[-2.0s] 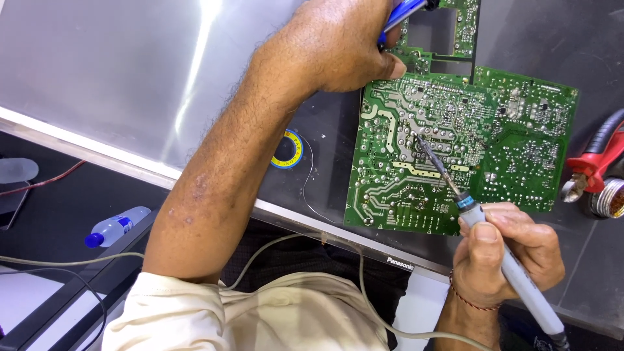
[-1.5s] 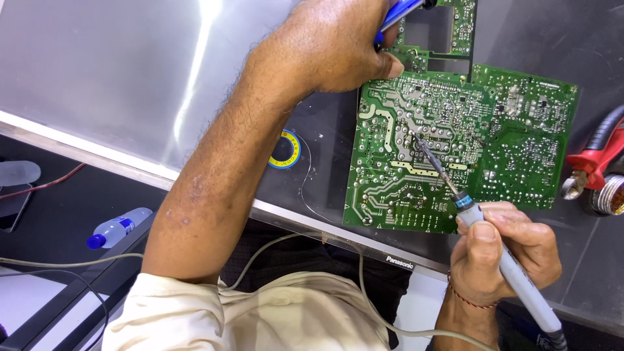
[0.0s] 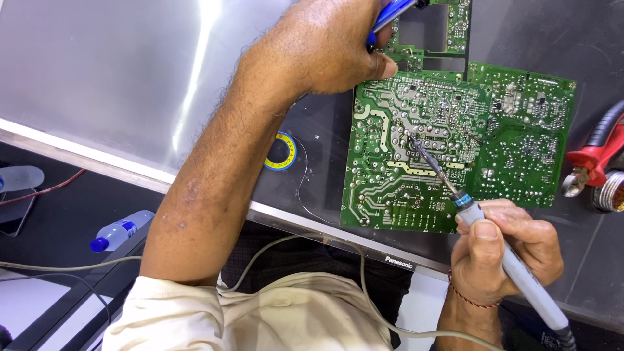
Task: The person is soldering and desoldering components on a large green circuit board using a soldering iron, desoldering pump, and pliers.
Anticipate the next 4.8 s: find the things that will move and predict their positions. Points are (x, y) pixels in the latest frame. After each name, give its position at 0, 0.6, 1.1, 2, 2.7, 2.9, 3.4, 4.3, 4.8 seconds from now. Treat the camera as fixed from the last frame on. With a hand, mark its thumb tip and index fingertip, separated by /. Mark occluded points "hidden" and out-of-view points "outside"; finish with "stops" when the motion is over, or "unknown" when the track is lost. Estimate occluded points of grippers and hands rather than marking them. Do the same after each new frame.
grey soldering iron: (493, 243) (493, 244) (493, 238) (480, 244) (465, 252) (463, 253) (463, 249) (473, 248) (472, 245)
right hand: (487, 219)/(497, 227) (485, 218)/(492, 223) (488, 216)/(497, 221) (475, 228)/(486, 231) (457, 236)/(465, 236) (449, 234)/(462, 232) (449, 234)/(463, 232) (466, 230)/(475, 233) (464, 233)/(472, 234)

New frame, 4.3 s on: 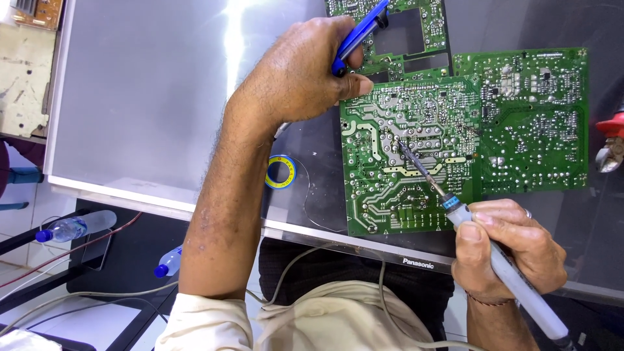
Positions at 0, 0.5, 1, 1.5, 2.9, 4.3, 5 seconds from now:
grey soldering iron: (481, 244) (475, 241) (455, 249) (455, 247) (464, 245) (473, 243) (471, 243)
right hand: (469, 226)/(483, 228) (464, 230)/(477, 229) (442, 236)/(458, 233) (441, 239)/(458, 234) (456, 236)/(469, 232) (465, 233)/(484, 235) (461, 233)/(480, 235)

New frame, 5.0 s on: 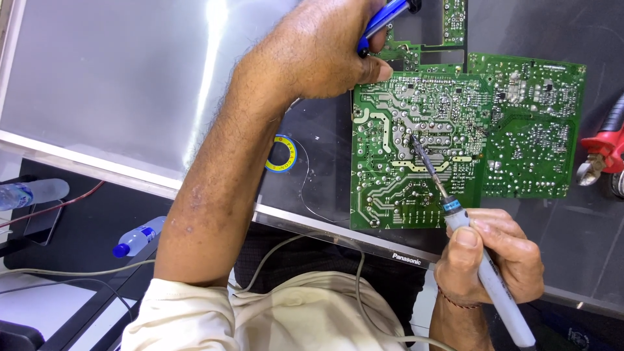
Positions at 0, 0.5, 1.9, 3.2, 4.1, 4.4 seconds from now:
grey soldering iron: (472, 244) (475, 242) (526, 198) (531, 182) (528, 184) (527, 187)
right hand: (465, 233)/(480, 236) (469, 230)/(483, 238) (526, 182)/(528, 186) (528, 167)/(537, 169) (528, 170)/(534, 170) (526, 173)/(536, 172)

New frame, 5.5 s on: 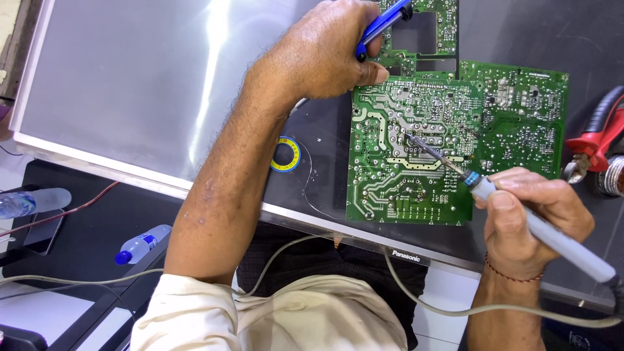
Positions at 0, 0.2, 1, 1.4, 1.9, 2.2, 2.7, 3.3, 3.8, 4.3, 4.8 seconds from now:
grey soldering iron: (510, 208) (494, 223) (434, 243) (444, 242) (429, 243) (419, 245) (414, 246) (452, 240) (453, 237) (455, 237) (468, 237)
right hand: (497, 189)/(508, 190) (483, 202)/(494, 205) (424, 228)/(437, 230) (433, 228)/(447, 226) (417, 228)/(430, 230) (411, 222)/(422, 231) (404, 221)/(417, 231) (439, 223)/(455, 228) (438, 224)/(455, 227) (443, 222)/(458, 226) (464, 217)/(472, 223)

